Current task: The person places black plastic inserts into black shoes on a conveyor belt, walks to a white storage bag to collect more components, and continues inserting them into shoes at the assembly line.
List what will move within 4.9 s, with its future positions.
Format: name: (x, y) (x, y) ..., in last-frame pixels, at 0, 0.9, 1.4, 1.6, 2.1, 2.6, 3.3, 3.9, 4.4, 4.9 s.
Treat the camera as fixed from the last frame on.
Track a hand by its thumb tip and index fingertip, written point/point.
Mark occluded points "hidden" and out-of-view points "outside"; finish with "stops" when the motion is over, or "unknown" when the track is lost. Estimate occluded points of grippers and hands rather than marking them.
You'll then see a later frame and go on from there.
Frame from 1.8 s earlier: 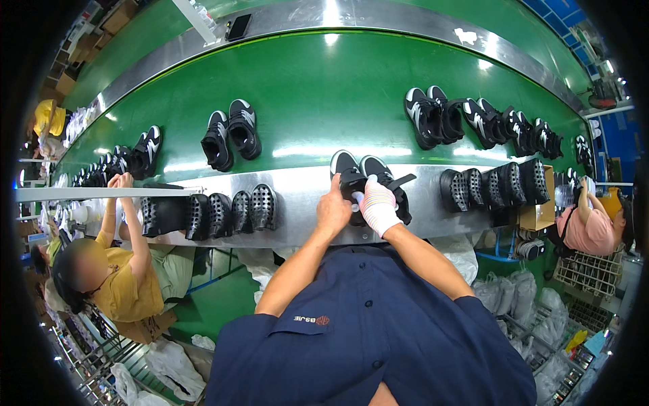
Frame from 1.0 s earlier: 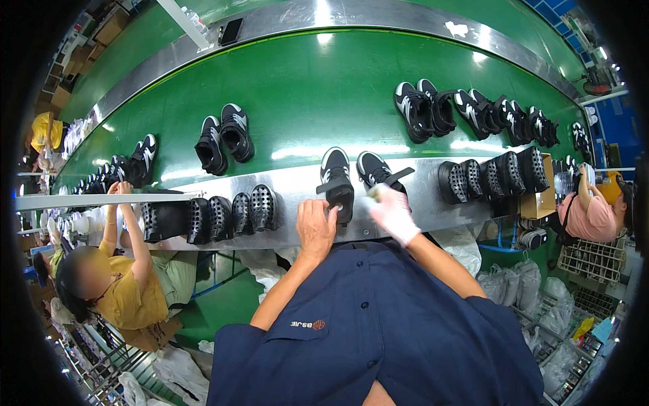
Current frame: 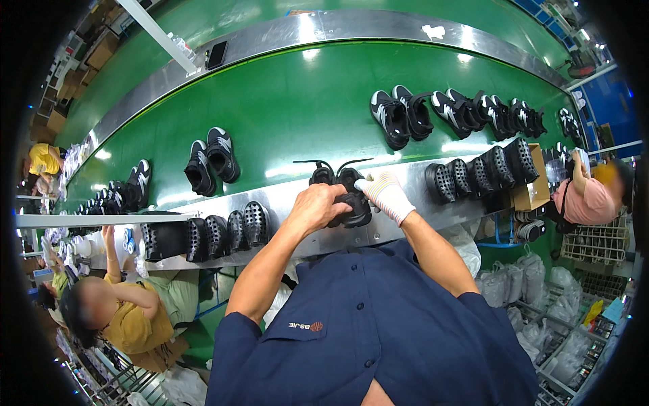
black and white sneaker (left shoe): (322, 182) (233, 162) stops
black and white sneaker (right shoe): (352, 195) (262, 154) stops
black and white sneaker (left shoe): (389, 120) (385, 120) (341, 188) (333, 198) (341, 190) (336, 191) (336, 191) (336, 191) (336, 191) (352, 185)
black and white sneaker (right shoe): (414, 113) (407, 110) (366, 179) (368, 188) (368, 188) (373, 185) (368, 177) (381, 186) stops
black perforated plastic insert: hidden hidden hidden (469, 172) (466, 179) (480, 178) (410, 214) (392, 208) hidden hidden
left hand: (348, 208)/(341, 199) (295, 212)/(293, 203) (349, 205)/(330, 176) (330, 213)/(319, 199) (370, 208)/(367, 203) (391, 217)/(389, 209) (388, 197)/(381, 172) (382, 201)/(376, 166) (385, 208)/(370, 192) (348, 211)/(340, 200)
right hand: (358, 183)/(365, 194) (398, 151)/(398, 133) (361, 227)/(364, 217) (423, 201)/(428, 192) (460, 198)/(469, 192) (472, 199)/(484, 193) (409, 228)/(420, 230) (392, 203)/(403, 193) (390, 197)/(394, 197) (396, 205)/(409, 200)

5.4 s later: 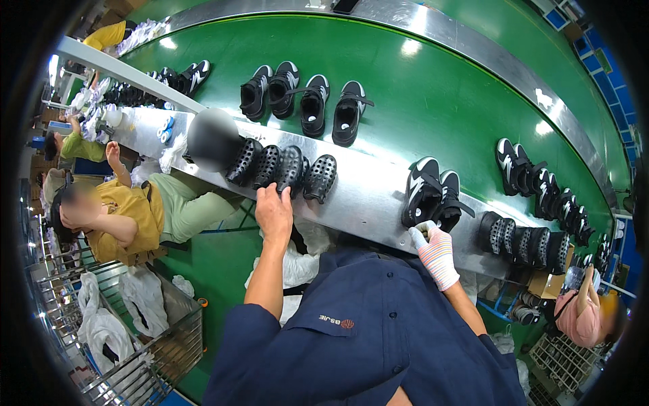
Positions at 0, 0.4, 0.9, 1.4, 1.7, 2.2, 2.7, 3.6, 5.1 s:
black and white sneaker (left shoe): (422, 192) (422, 192) (426, 190) (423, 183) (412, 184) (404, 188) (398, 196) (391, 200) (389, 233)
black perforated plastic insert: (290, 170) (391, 208) (422, 240) hidden hidden hidden hidden hidden hidden
left hand: (287, 189)/(274, 185) (386, 216)/(375, 190) (423, 210)/(422, 206) (425, 200)/(428, 194) (412, 197)/(412, 190) (393, 200)/(398, 171) (386, 211)/(388, 204) (368, 214)/(365, 193) (365, 226)/(401, 200)
right hand: (411, 230)/(416, 231) (395, 219)/(387, 215) (412, 248)/(429, 248) (423, 215)/(426, 212) (409, 209)/(411, 206) (405, 207)/(417, 204) (401, 212)/(410, 213) (390, 233)/(397, 224) (393, 234)/(396, 234)

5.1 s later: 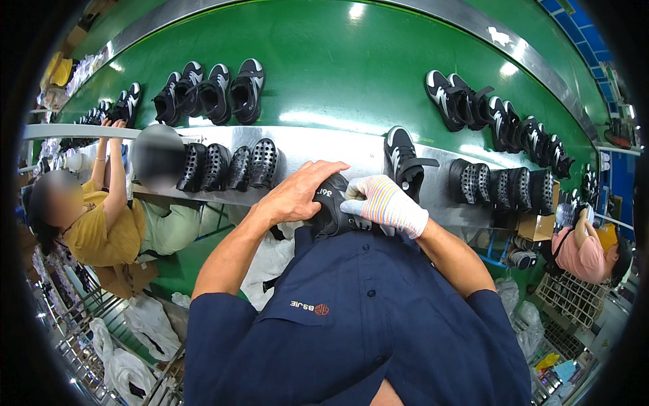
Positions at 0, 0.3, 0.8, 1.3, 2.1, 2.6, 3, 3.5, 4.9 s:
black and white sneaker (left shoe): (340, 206) (347, 206) (352, 205) (334, 164) (336, 155) (338, 161) stops
black and white sneaker (right shoe): (405, 162) (405, 162) (405, 162) (405, 162) (405, 162) (395, 168) (391, 168) (391, 166) (399, 167)
left hand: (313, 204)/(346, 167) (304, 209)/(329, 170) (305, 203)/(336, 185) (316, 185)/(311, 174) (323, 176)/(318, 164) (390, 185)/(381, 183) (380, 185)/(373, 183) (381, 174)/(376, 178) (387, 191)/(378, 185)
right hand: (345, 206)/(349, 205) (376, 173)/(376, 162) (370, 199)/(377, 181) (358, 183)/(365, 172) (343, 181)/(345, 175) (378, 184)/(379, 187) (374, 188)/(375, 185) (409, 179)/(401, 181) (413, 196)/(419, 190)

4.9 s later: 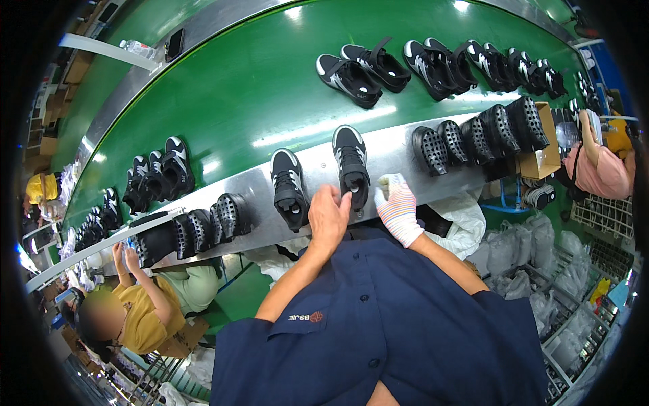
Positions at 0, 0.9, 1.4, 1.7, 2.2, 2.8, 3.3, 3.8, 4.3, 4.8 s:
black and white sneaker (left shoe): (289, 189) (289, 189) (291, 183) (299, 178) (208, 150) stops
black and white sneaker (right shoe): (351, 167) (353, 167) (347, 168) (328, 167) (253, 125) (233, 137) stops
black and white sneaker (left shoe): (349, 81) (349, 81) (349, 81) (349, 81) (349, 81) (331, 92) (310, 162) (304, 168) stops
black and white sneaker (right shoe): (376, 67) (376, 67) (376, 67) (376, 67) (376, 67) (359, 65) (349, 160) (351, 157) (335, 164) (350, 154)
black perforated plastic insert: hidden hidden hidden hidden (456, 142) (456, 142) (454, 144) (430, 185) (369, 206) hidden
left hand: (347, 197)/(335, 194) (329, 216)/(320, 213) (308, 229)/(312, 212) (341, 218)/(336, 200) (283, 152)/(267, 138) (383, 91)/(366, 86) (337, 210)/(337, 188) (427, 171)/(408, 131) (342, 180)/(327, 163) (357, 169)/(361, 161)
right hand: (378, 190)/(382, 181) (364, 188)/(363, 180) (347, 187)/(350, 184) (335, 183)/(337, 176) (410, 167)/(411, 159) (461, 201)/(468, 196) (450, 167)/(463, 159) (443, 202)/(448, 189) (380, 216)/(396, 215) (360, 185)/(367, 178)

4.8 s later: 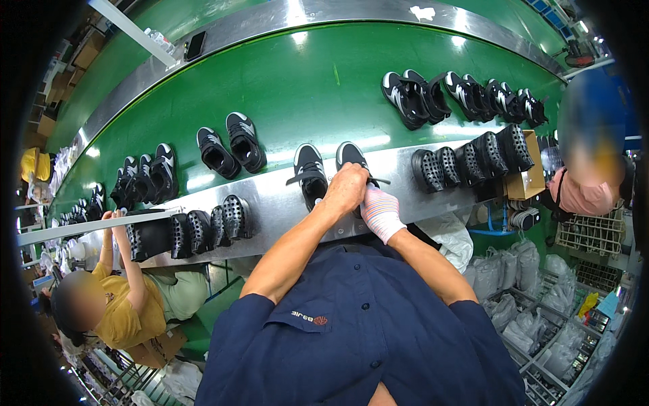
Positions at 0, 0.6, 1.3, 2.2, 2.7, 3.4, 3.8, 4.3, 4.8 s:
black and white sneaker (left shoe): (311, 177) (311, 177) (311, 177) (315, 171) (320, 176) (320, 176) (317, 174) (314, 180) (242, 126)
black and white sneaker (right shoe): (355, 170) (354, 172) (351, 177) (351, 177) (351, 177) (351, 177) (351, 177) (342, 180) (269, 121)
black perforated plastic insert: (219, 225) (219, 225) (215, 231) (311, 225) (336, 210) hidden hidden hidden hidden
left hand: (360, 184)/(364, 177) (351, 193)/(346, 164) (232, 245)/(219, 247) (309, 193)/(307, 188) (320, 189)/(308, 183) (323, 187)/(317, 182) (321, 194)/(328, 186) (340, 231)/(342, 204) (273, 150)/(265, 143)
right hand: (361, 200)/(367, 194) (363, 188)/(371, 189) (362, 190)/(364, 181) (317, 230)/(326, 208) (345, 224)/(360, 218) (329, 197)/(328, 190) (331, 199)/(338, 190) (345, 198)/(351, 187) (390, 130)/(397, 119)

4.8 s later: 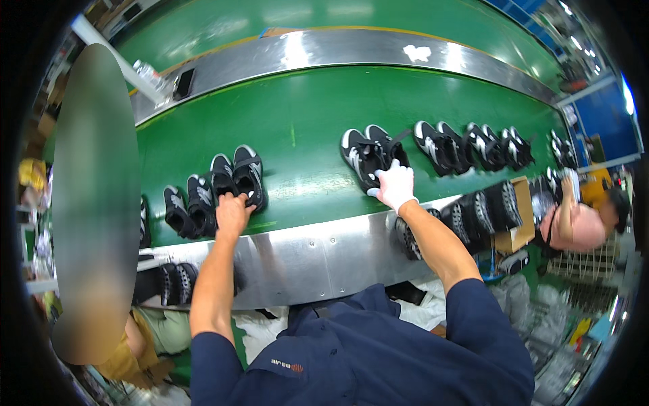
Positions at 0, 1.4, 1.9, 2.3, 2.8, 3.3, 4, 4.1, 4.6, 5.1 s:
left hand: (253, 209)/(245, 200) (354, 368)/(359, 365) (265, 388)/(266, 385) outside/(191, 405) outside outside outside outside outside outside
right hand: (373, 191)/(381, 178) (297, 285)/(296, 273) (208, 348)/(208, 339) (181, 392)/(184, 389) outside outside outside outside outside outside

